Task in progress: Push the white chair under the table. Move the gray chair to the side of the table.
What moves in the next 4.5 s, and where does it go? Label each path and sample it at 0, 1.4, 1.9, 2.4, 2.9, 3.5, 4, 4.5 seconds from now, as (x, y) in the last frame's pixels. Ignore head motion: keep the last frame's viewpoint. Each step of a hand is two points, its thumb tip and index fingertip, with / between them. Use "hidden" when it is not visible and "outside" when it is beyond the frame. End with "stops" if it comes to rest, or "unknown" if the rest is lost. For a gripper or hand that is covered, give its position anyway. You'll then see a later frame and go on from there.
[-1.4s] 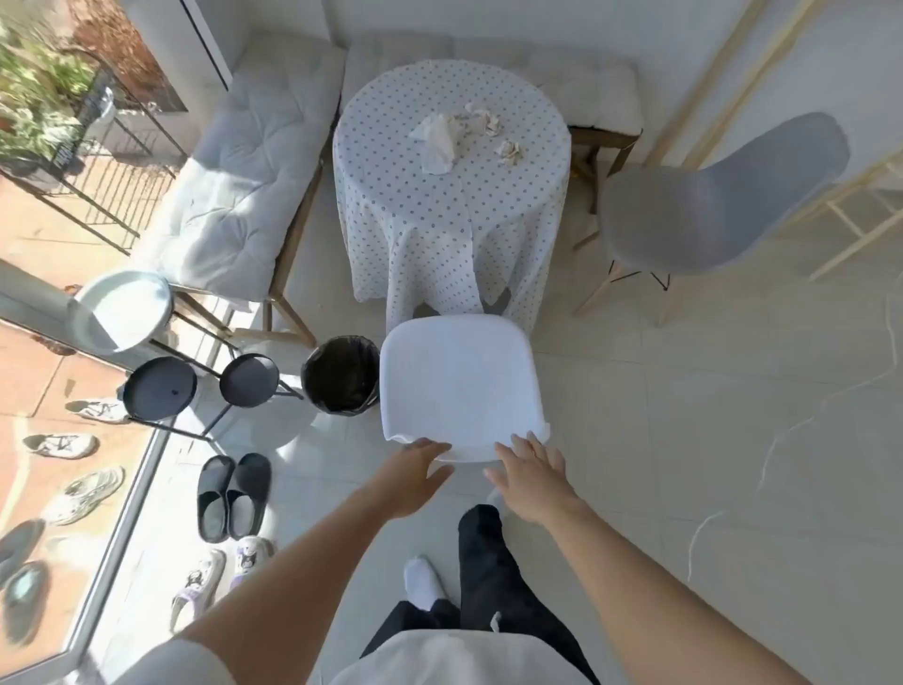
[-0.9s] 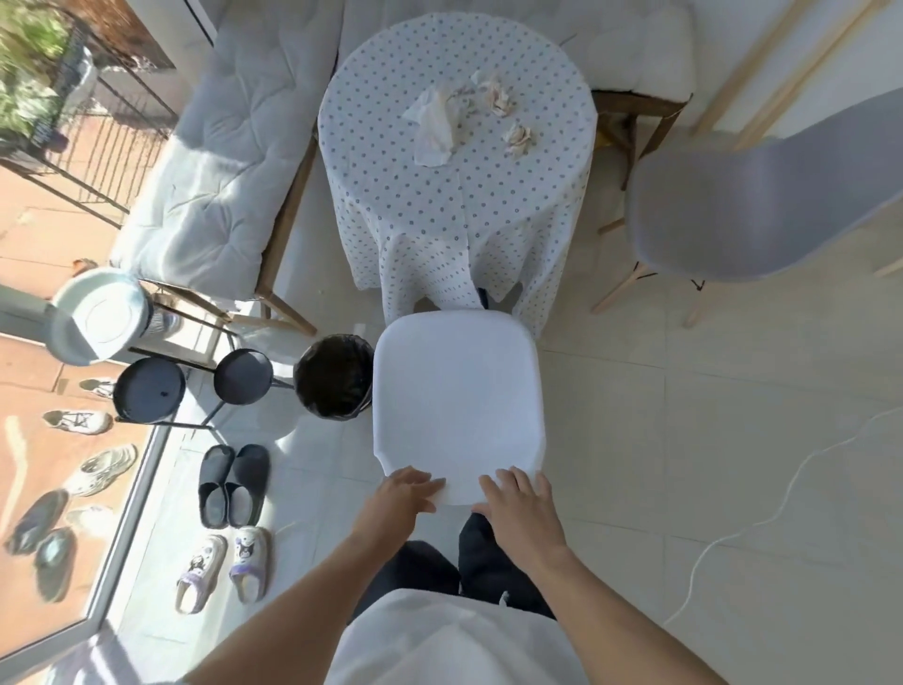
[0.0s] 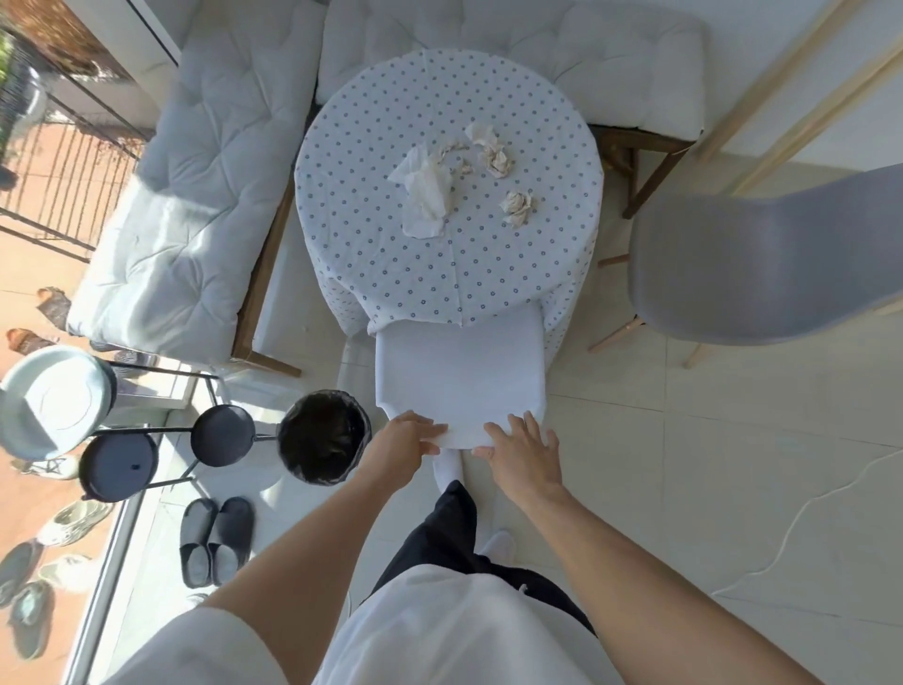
white plastic chair: (460, 381) (507, 356) stops
gray plastic chair: (762, 266) (762, 266) (762, 266) (762, 266) (762, 266) (762, 266) (768, 256) (751, 247)
left hand: (430, 442)/(444, 422) (684, 359)/(671, 362) outside outside outside outside outside outside
right hand: (482, 442)/(490, 425) (772, 413)/(772, 399) outside outside outside outside outside outside

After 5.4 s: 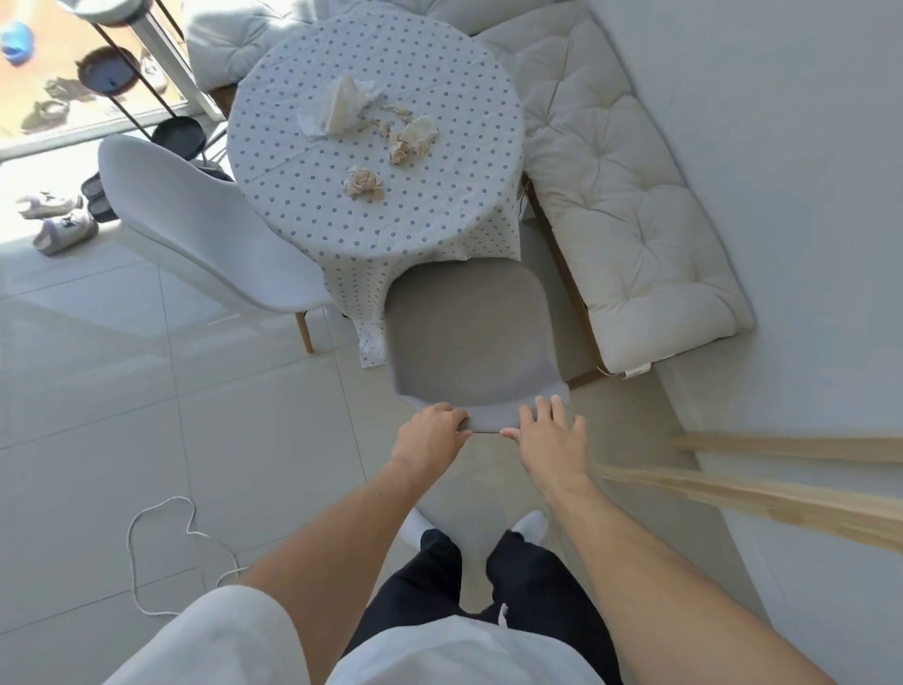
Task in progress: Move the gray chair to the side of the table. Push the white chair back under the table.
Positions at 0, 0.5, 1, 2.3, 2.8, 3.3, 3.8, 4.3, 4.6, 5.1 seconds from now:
gray plastic chair: (473, 343) (477, 296) (477, 269) (451, 268) stops
left hand: (467, 424)/(458, 422) (479, 354)/(470, 343) (475, 309)/(467, 301) (369, 262)/(360, 259) (69, 300)/(75, 294) outside (30, 117)/(48, 111) (163, 47)/(184, 54) (223, 59)/(241, 69) (295, 71)/(307, 68)
right hand: (507, 429)/(535, 426) (516, 345)/(537, 335) (512, 299)/(530, 291) (441, 234)/(448, 224) (262, 218)/(278, 193) (226, 189)/(249, 174) (266, 143)/(291, 145) (285, 129)/(308, 138) (292, 133)/(317, 145) (330, 154)/(356, 160)

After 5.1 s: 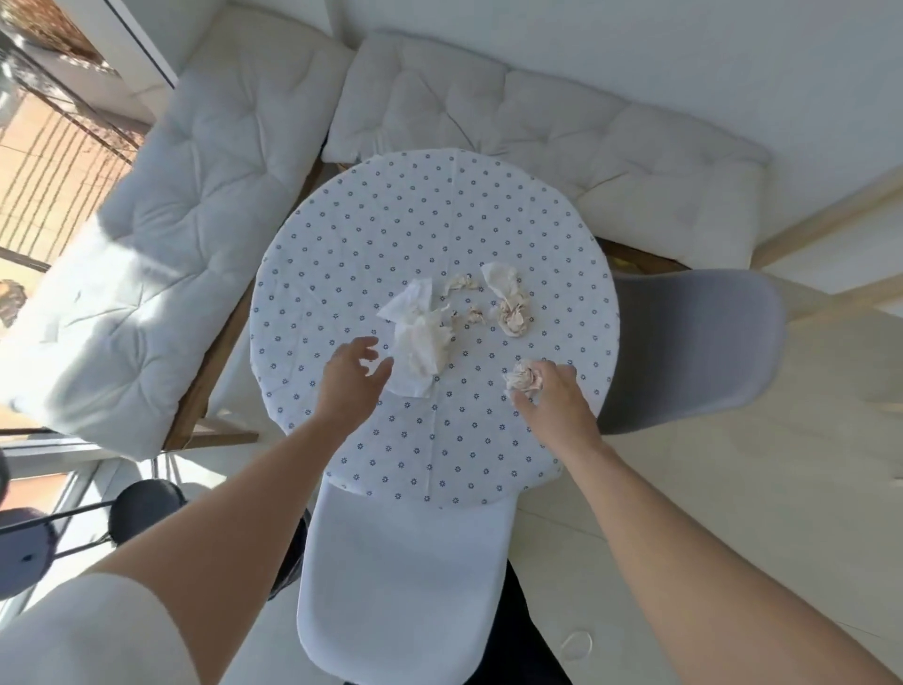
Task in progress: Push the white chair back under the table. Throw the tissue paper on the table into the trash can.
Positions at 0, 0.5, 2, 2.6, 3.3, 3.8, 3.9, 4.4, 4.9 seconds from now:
cream folded tissue: (426, 342) (433, 345) (305, 467) (181, 562) (253, 550) (281, 523) stops
crumpled stained tissue ball: (523, 379) (519, 386) (449, 452) (196, 570) (210, 580) hidden hidden hidden hidden
left hand: (389, 359)/(377, 341) (422, 341)/(423, 339) (238, 522)/(245, 518) (47, 668)/(51, 660) (152, 611)/(154, 607) (156, 623)/(164, 612) (144, 627)/(153, 615) (37, 644)/(60, 624) (166, 458)/(187, 448)
right hand: (515, 391)/(529, 367) (524, 390)/(523, 375) (449, 465)/(443, 450) (178, 587)/(189, 564) (200, 582)/(207, 573) (207, 579)/(217, 561) (198, 579)/(210, 560) (155, 580)/(178, 552) (398, 439)/(418, 419)

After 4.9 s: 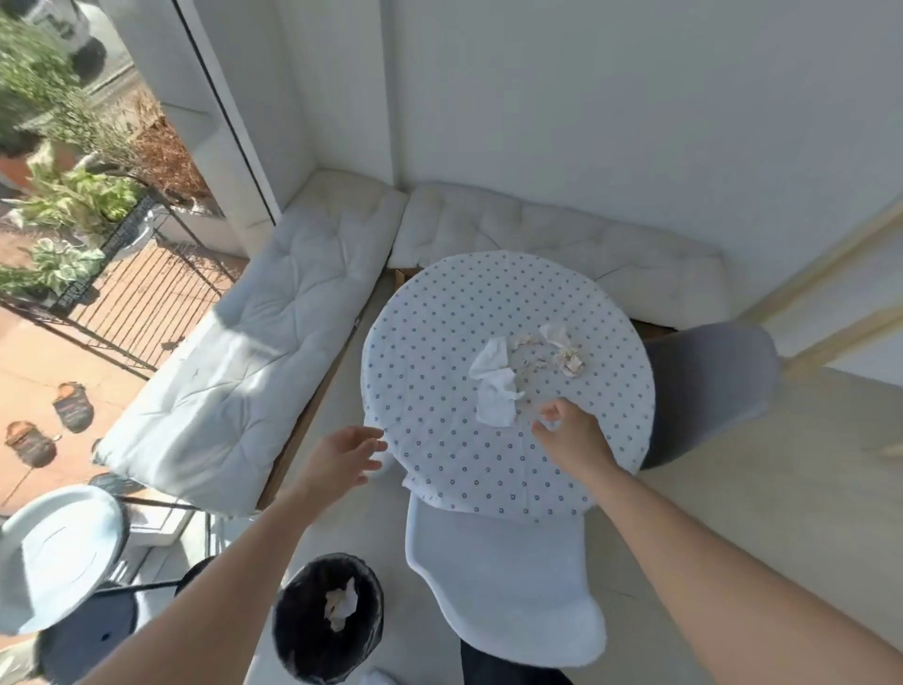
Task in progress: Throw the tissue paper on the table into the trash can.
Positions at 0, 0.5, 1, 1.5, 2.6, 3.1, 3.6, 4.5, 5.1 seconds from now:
large flat white tissue: (494, 381) (494, 381) (492, 388) (491, 384) (336, 458) (234, 575) (272, 624) (336, 613) (336, 613)
crumpled stained tissue ball: (569, 362) (569, 362) (566, 366) (569, 370) (430, 441) (314, 538) (329, 613) (362, 605) (362, 605)
small white tissue: (555, 335) (555, 335) (555, 335) (567, 340) (497, 401) stops
left hand: (373, 440)/(383, 435) (487, 359)/(484, 354) (495, 362)/(482, 355) (484, 359)/(480, 362) (304, 486)/(299, 499) (167, 635)/(165, 648) (218, 681)/(226, 665) (303, 668)/(297, 667) (260, 662)/(271, 656)
right hand: (535, 421)/(542, 411) (578, 365)/(583, 355) (569, 365)/(571, 351) (575, 364)/(576, 359) (414, 463)/(417, 457) (257, 582)/(264, 576) (256, 657)/(257, 649) (328, 645)/(325, 621) (304, 623)/(305, 603)

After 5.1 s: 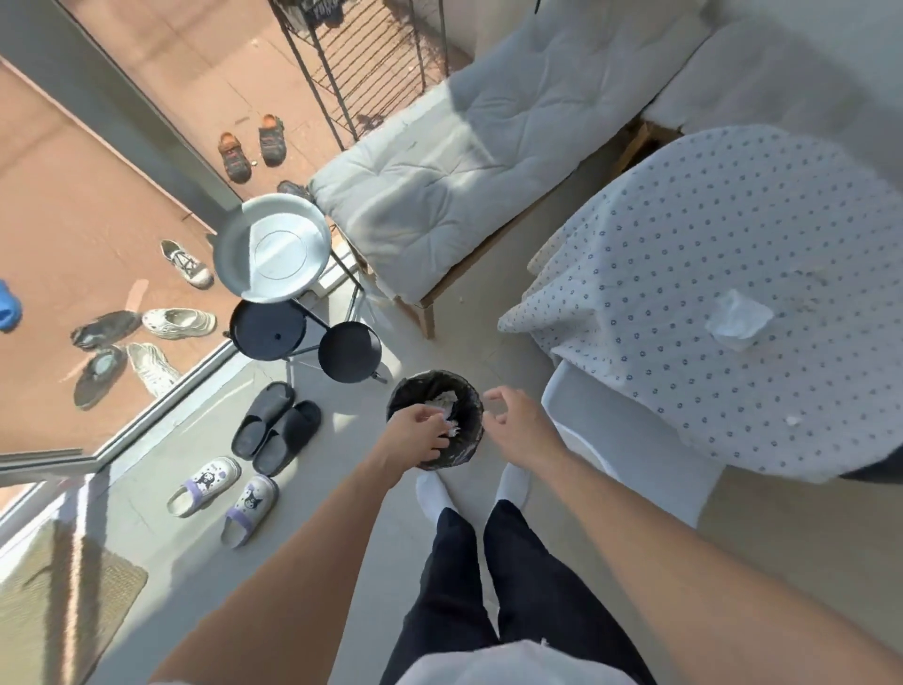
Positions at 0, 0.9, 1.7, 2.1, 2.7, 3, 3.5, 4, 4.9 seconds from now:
small white tissue: (738, 318) (738, 318) (738, 318) (727, 339) (657, 341) (582, 350) (449, 396) (417, 431) (436, 418)
small stained tissue scrap: (808, 302) (808, 302) (808, 302) (795, 300) (778, 335) (718, 350) (552, 397) (460, 419) hidden
left hand: (440, 422)/(448, 422) (698, 328)/(696, 326) (767, 309)/(759, 273) (739, 330)/(746, 320) (699, 326)/(700, 323) (624, 338)/(627, 334) (457, 387)/(456, 386) (398, 419)/(401, 417) (424, 435)/(421, 425)
right hand: (487, 414)/(486, 399) (800, 423)/(798, 405) (797, 305)/(824, 289) (801, 309)/(795, 302) (775, 335)/(772, 332) (713, 351)/(710, 349) (554, 395)/(556, 399) (464, 419)/(463, 420) (460, 429)/(458, 420)

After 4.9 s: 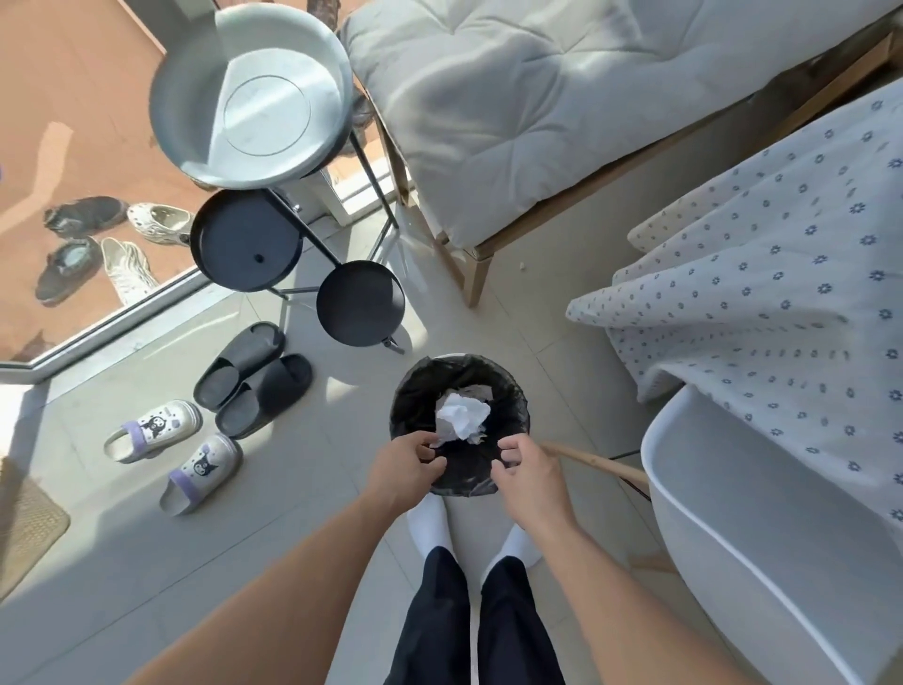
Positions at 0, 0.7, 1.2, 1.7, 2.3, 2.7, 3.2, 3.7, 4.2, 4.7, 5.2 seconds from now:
twisted tissue scrap: outside outside outside outside outside outside outside outside outside (688, 356) (435, 433)
tiny white tissue scrap: outside outside outside outside outside outside outside outside outside (874, 483) (544, 467)
left hand: (441, 459)/(439, 439) (499, 416)/(508, 406) outside outside outside outside outside outside outside (720, 370)/(728, 371) (443, 431)/(452, 430)
right hand: (499, 463)/(499, 447) (633, 462)/(628, 432) outside outside outside outside outside outside outside (892, 494)/outside (544, 468)/(545, 468)

